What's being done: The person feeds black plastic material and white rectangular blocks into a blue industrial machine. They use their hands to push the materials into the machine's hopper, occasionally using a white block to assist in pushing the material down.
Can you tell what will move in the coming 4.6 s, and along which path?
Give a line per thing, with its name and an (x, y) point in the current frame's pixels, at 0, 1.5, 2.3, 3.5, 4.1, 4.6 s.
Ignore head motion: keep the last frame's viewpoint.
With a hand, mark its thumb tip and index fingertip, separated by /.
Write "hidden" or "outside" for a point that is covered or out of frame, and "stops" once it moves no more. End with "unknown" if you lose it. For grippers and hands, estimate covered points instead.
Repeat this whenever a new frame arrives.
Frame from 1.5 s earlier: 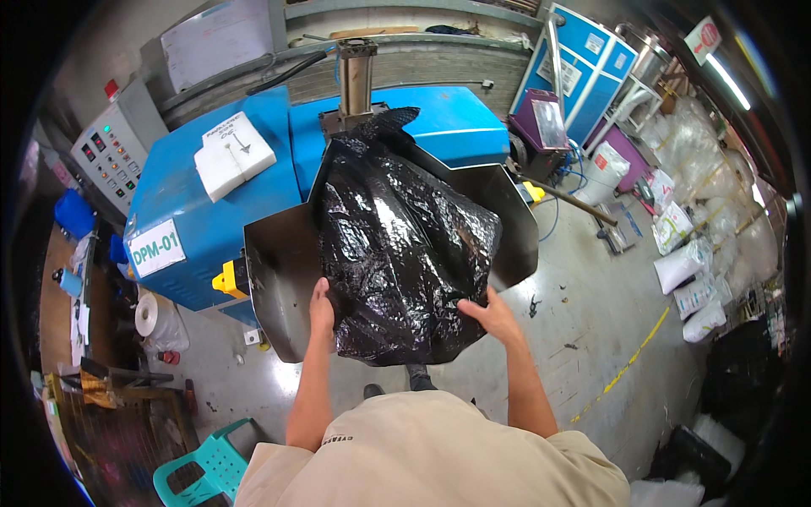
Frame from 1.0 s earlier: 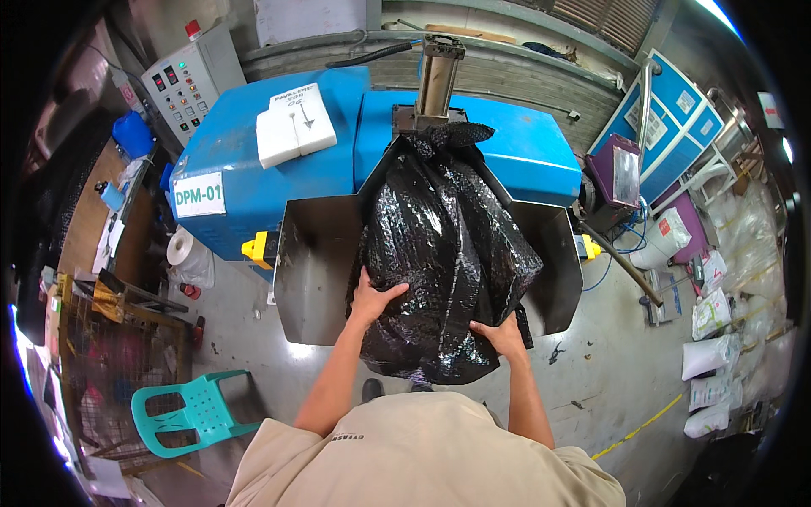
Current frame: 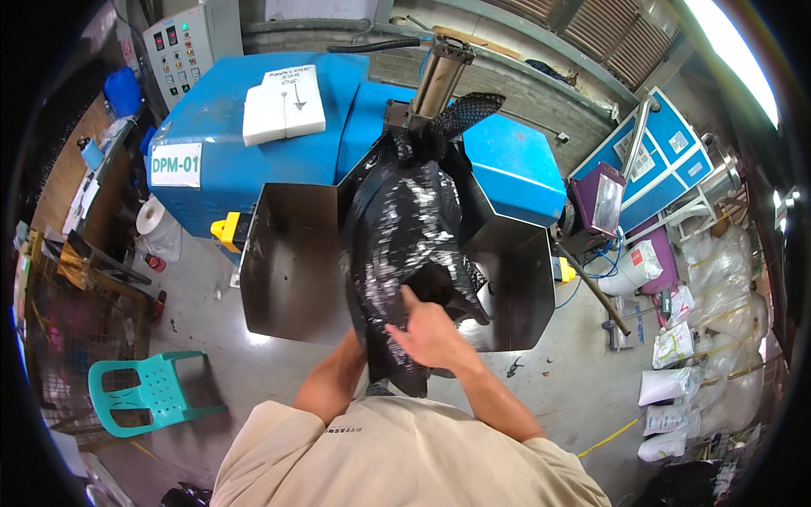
black plastic bubble wrap bundle: (408, 247) (435, 272) (418, 262) (425, 266) stops
white foam block with writing: (284, 105) (284, 105) (284, 105) (280, 99) (476, 163) (422, 189)
left hand: (372, 276)/(403, 277) (395, 298)/(374, 303) (265, 294)/(241, 283) (263, 292)/(252, 287) (264, 295)/(248, 288) (261, 298)/(245, 294)
right hand: (392, 329)/(405, 287) (497, 334)/(509, 324) (380, 227)/(409, 194) (295, 126)/(306, 108) (517, 186)/(528, 173) (432, 213)/(444, 194)

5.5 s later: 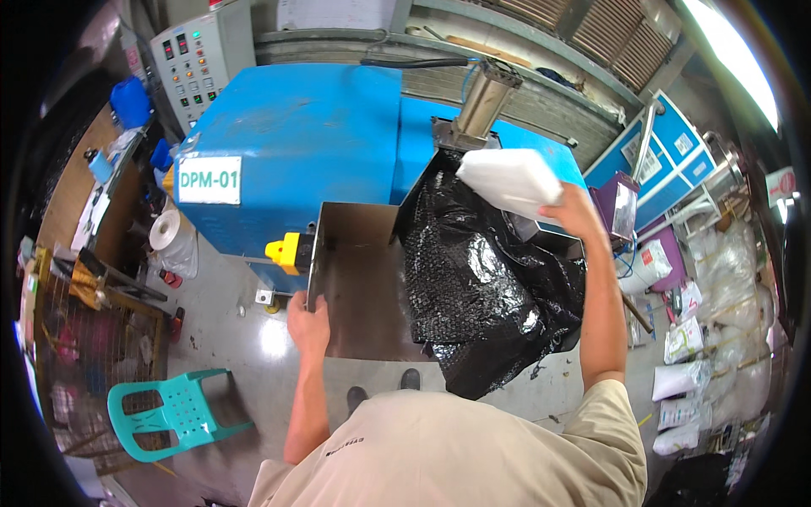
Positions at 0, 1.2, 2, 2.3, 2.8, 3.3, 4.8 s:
white foam block with writing: (511, 181) (489, 170) (488, 161) (485, 161) (479, 174) (527, 181) (473, 140)
left hand: (319, 300)/(310, 298) (309, 305)/(293, 302) (310, 305)/(295, 301) (309, 305)/(292, 301) (311, 302)/(293, 298) (317, 296)/(308, 292) (304, 304)/(291, 302)
right hand: (540, 213)/(544, 187) (517, 193)/(510, 180) (514, 167)/(513, 166) (509, 169)/(508, 168) (504, 191)/(498, 184) (554, 217)/(560, 194) (496, 141)/(494, 138)

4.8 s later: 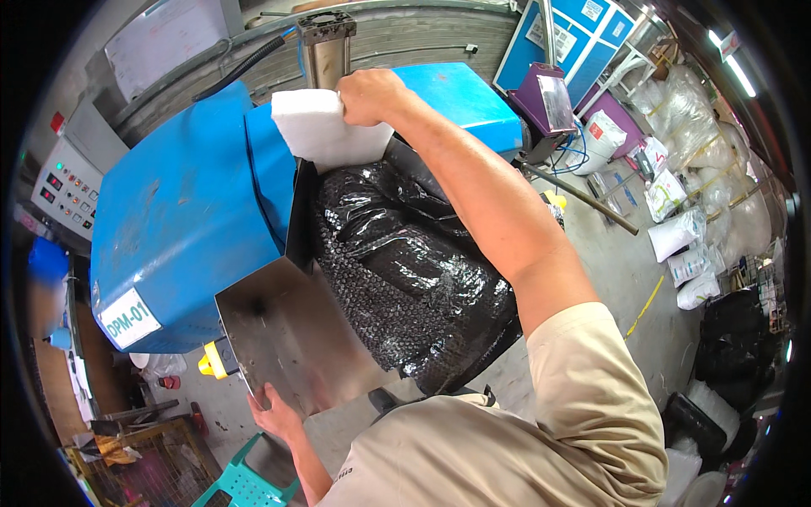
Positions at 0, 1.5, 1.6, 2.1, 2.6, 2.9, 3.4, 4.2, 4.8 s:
white foam block with writing: (327, 128) (334, 132) (334, 136) (334, 171) (413, 165) (388, 178) (350, 209) (190, 182) (190, 182)
right hand: (358, 111)/(355, 106) (365, 124)/(355, 117) (365, 129)/(356, 121) (373, 179)/(364, 166) (442, 190)/(439, 157) (418, 203)/(411, 181) (368, 231)/(363, 213) (246, 244)/(230, 209) (340, 234)/(353, 182)

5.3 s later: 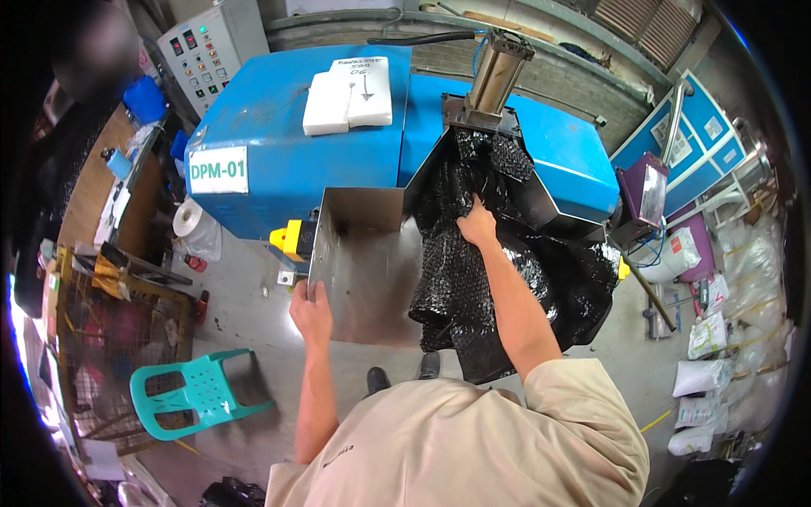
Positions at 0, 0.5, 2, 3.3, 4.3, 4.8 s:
black plastic bubble wrap bundle: (494, 269) (482, 265) (471, 291) (503, 344) (453, 295) (449, 291)
left hand: (318, 282)/(312, 283) (325, 280)/(318, 280) (322, 282)/(315, 284) (443, 325)/(431, 309) (381, 307)/(349, 290) (380, 308)/(346, 292)
right hand: (462, 218)/(478, 195) (471, 231)/(493, 215) (486, 275)/(489, 266) (537, 399)/(540, 392) (502, 345)/(540, 326) (496, 315)/(521, 303)

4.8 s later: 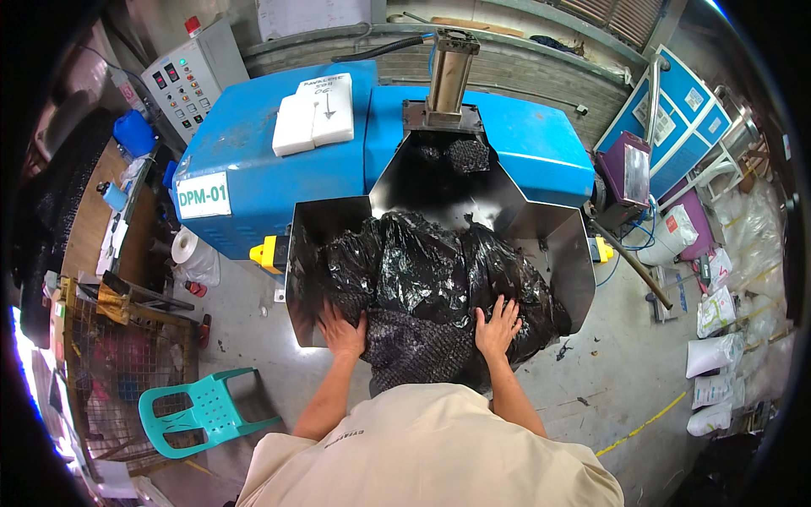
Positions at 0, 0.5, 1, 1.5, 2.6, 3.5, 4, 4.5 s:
black plastic bubble wrap bundle: (431, 292) (433, 291) (434, 289) hidden (433, 289) (431, 293) (459, 290) (461, 304)

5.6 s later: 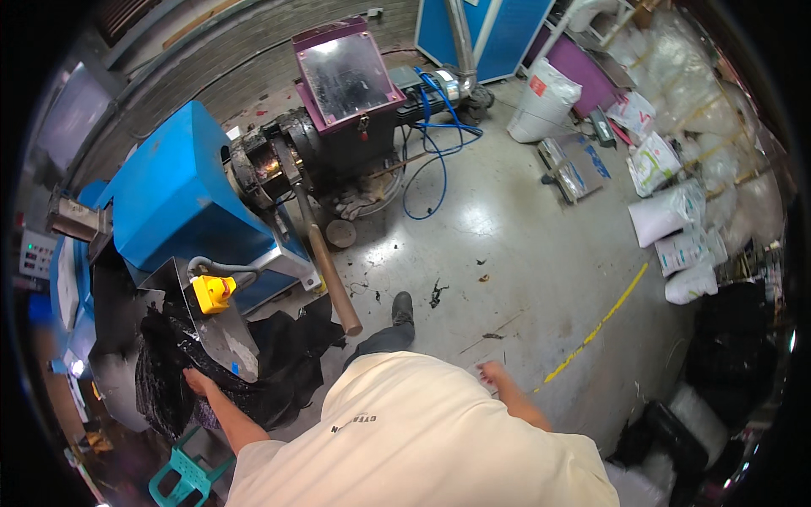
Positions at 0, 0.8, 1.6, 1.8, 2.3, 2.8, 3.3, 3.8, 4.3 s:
black plastic bubble wrap bundle: (209, 370) (202, 374) (257, 353) (257, 351) (260, 350) (212, 366) (228, 375) (221, 383) (223, 373)
left hand: (185, 361)/(184, 366) (210, 367)/(223, 373) (213, 386)/(225, 395) (213, 384)/(224, 392) (218, 376)/(226, 382) (236, 349)/(227, 337) (240, 338)/(235, 333) (238, 352)/(220, 350) (249, 349)/(229, 341)
right hand: (477, 364)/(476, 370) (424, 265)/(428, 265) (456, 250)/(458, 253) (460, 252)/(463, 259) (460, 250)/(458, 253) (476, 274)/(475, 279) (479, 278)/(476, 280) (481, 348)/(479, 350) (449, 369)/(449, 369)

